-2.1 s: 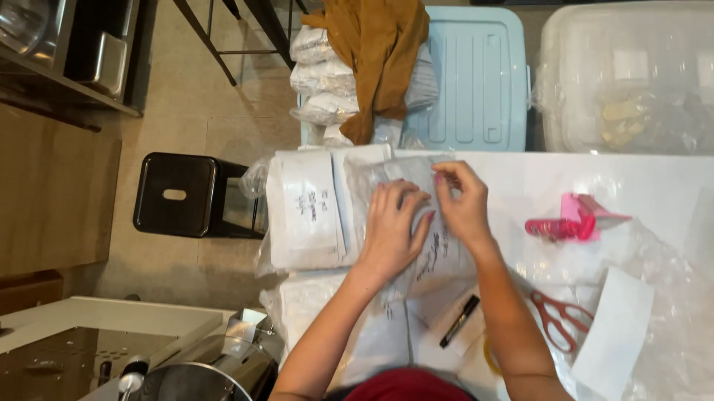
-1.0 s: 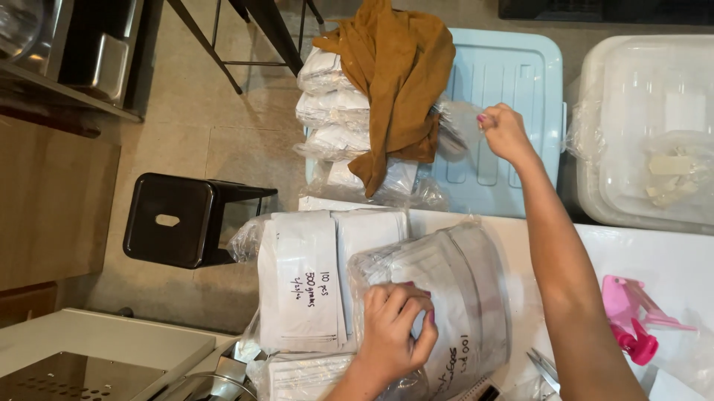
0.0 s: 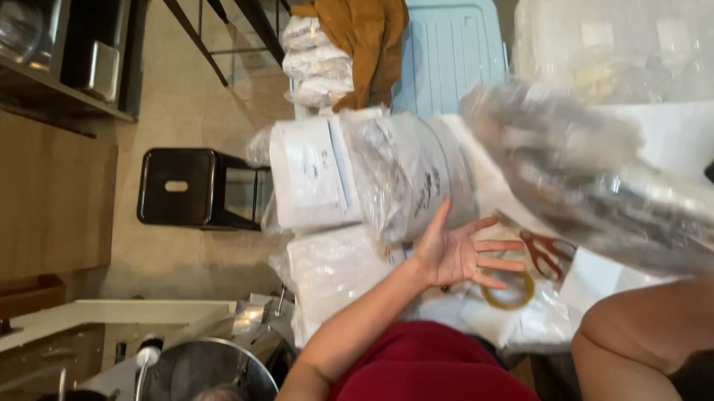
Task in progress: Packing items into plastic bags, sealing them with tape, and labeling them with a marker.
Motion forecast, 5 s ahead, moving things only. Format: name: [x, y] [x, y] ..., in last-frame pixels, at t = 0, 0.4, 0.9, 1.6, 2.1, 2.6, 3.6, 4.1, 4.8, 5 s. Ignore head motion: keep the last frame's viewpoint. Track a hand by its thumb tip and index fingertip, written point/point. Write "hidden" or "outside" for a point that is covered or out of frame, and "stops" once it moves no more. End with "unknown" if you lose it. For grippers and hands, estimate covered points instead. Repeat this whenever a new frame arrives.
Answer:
clear plastic bag of white pouches: [586, 178] outside [357, 392] [351, 317] [352, 310] [383, 314] [392, 315] [388, 309] [390, 296] [407, 314]
red-handled scissors: [533, 243] [533, 243] [533, 243] [533, 243] [533, 243] [533, 243] [526, 233] [528, 235] [575, 279] [531, 330]
left hand: [447, 195]/[493, 223] [401, 295]/[448, 314] [298, 363]/[300, 339] [335, 343]/[328, 340] [376, 338]/[367, 334] [410, 349]/[392, 341] [430, 331]/[433, 319] [450, 306]/[453, 308] [454, 287]/[453, 271] [452, 290]/[443, 278]
right hand: [701, 205]/[682, 194] outside outside [438, 249]/[437, 254] [398, 325]/[400, 308] [447, 325]/[446, 327] [542, 261]/[556, 242] [542, 258]/[558, 246] [545, 301]/[558, 301] [498, 338]/[523, 318]

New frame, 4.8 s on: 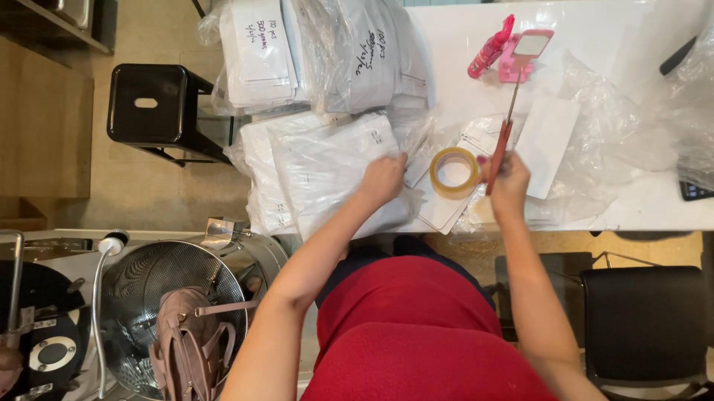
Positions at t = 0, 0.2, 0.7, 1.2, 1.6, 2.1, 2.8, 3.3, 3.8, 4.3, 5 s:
clear plastic bag of white pouches: [338, 176] [346, 177] [352, 173] [350, 181] [341, 188] stops
red-handled scissors: [503, 134] [462, 189] [407, 145] [325, 163] [322, 121] [399, 139] [387, 142] [383, 138] [392, 140] [382, 152] [425, 142]
left hand: [403, 172]/[403, 158] [391, 156]/[385, 149] [343, 147]/[342, 150] [318, 133]/[316, 128] [339, 147]/[325, 135] [327, 148]/[313, 136] [332, 163]/[327, 136] [338, 162]/[338, 155] [339, 146]/[347, 151] [342, 148]/[351, 149] [329, 152]/[337, 126]
right hand: [475, 159]/[488, 160] [431, 198]/[456, 180] [395, 153]/[412, 126] [347, 143]/[338, 138] [331, 129]/[339, 114] [417, 167]/[439, 147] [411, 160]/[419, 152] [404, 154]/[409, 149] [417, 157]/[424, 153] [409, 167]/[417, 159] [448, 165]/[466, 143]

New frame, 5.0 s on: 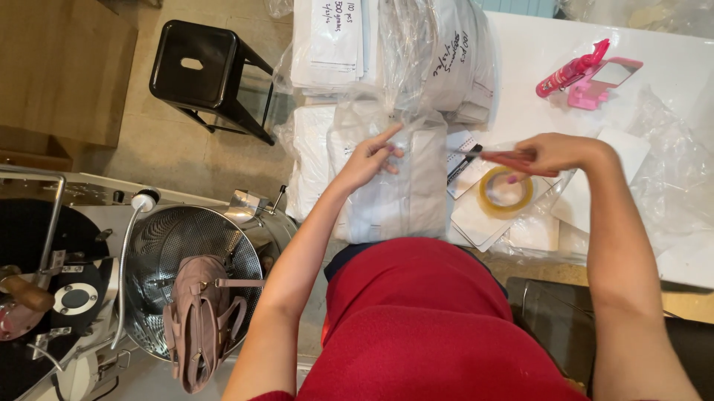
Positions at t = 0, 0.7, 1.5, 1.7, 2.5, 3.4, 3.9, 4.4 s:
red-handled scissors: [494, 157] [537, 152] stops
left hand: [388, 149]/[401, 124] [366, 102]/[367, 105] [359, 119]/[361, 120] [357, 112]/[359, 115] [394, 149]/[397, 142] [362, 135]/[372, 120] [337, 132]/[356, 121] [368, 150]/[375, 118]
right hand: [509, 184]/[533, 165] [548, 169]/[561, 165] [423, 119]/[420, 126] [420, 138]/[425, 136] [406, 140]/[406, 155] [412, 198]/[423, 189] [388, 130]/[391, 130] [381, 129]/[386, 130]

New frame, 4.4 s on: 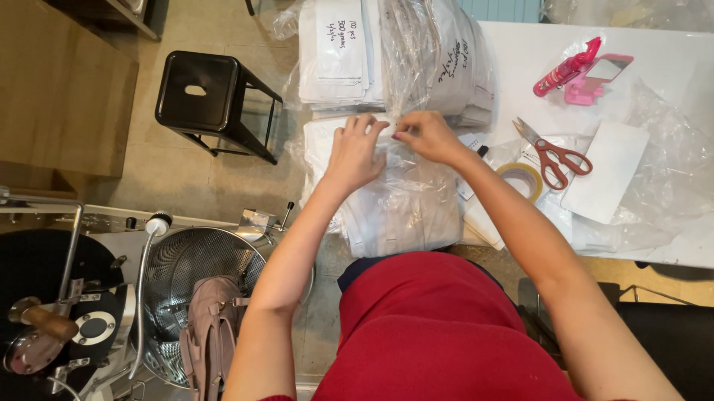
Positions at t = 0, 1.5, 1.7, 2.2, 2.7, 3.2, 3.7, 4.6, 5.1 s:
clear plastic bag of white pouches: [399, 200] [415, 207] [403, 210] [401, 191] stops
strip of clear tape: hidden [455, 148] [492, 129] [531, 141] [511, 163] [458, 172] [385, 204] [359, 236] [336, 259]
left hand: [381, 157]/[386, 126] [380, 162]/[387, 166] [357, 139]/[361, 144] [389, 101]/[387, 103] [496, 185]/[484, 156] [443, 185]/[443, 188] [376, 204]/[386, 200] [313, 210]/[350, 214] [322, 245]/[322, 241]
right hand: [393, 137]/[397, 137] [459, 136]/[457, 136] [505, 120]/[505, 120] [542, 134]/[540, 123] [531, 123]/[530, 122] [526, 128]/[512, 128] [391, 233]/[393, 190] [361, 230]/[363, 226] [334, 260]/[334, 259]

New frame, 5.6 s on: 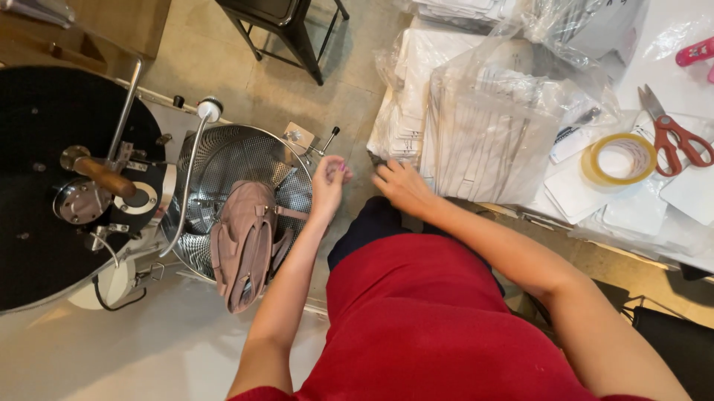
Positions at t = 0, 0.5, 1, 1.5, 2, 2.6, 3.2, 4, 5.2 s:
clear plastic bag of white pouches: [491, 134] [491, 134] [491, 134] [491, 134] [491, 134] [491, 134] [491, 134] [523, 140] [509, 151]
strip of clear tape: [348, 169] [370, 157] [376, 159] [376, 166] hidden hidden hidden hidden hidden
left hand: [342, 165]/[342, 160] [375, 160]/[363, 150] [379, 158]/[363, 150] [378, 168]/[362, 160] [383, 163]/[368, 155] [374, 163]/[367, 165] [338, 151]/[340, 154] [544, 47]/[534, 37] [447, 135]/[464, 116]
right hand: [383, 183]/[374, 179] [396, 154]/[396, 154] [391, 162]/[398, 156] [385, 155]/[395, 141] [385, 157]/[382, 138] [383, 193]/[377, 175] [563, 134]/[594, 102] [632, 27]/[623, 49] [602, 158]/[597, 126]

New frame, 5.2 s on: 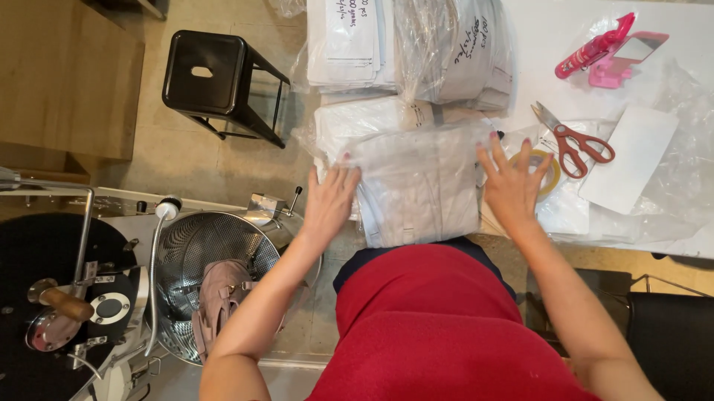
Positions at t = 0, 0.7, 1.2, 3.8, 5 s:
clear plastic bag of white pouches: [415, 184] [441, 201] [505, 205] [692, 175] [607, 193]
clear plastic bag of white pouches: [351, 125] [351, 125] [351, 125] [363, 157] [341, 156]
left hand: [350, 187]/[359, 168] [402, 182]/[408, 182] [448, 234]/[451, 231] [310, 174]/[308, 174] [343, 146]/[346, 145]
right hand: [497, 172]/[480, 147] [463, 184]/[503, 114] [471, 215]/[449, 202] [658, 151]/outside [395, 176]/[395, 162]

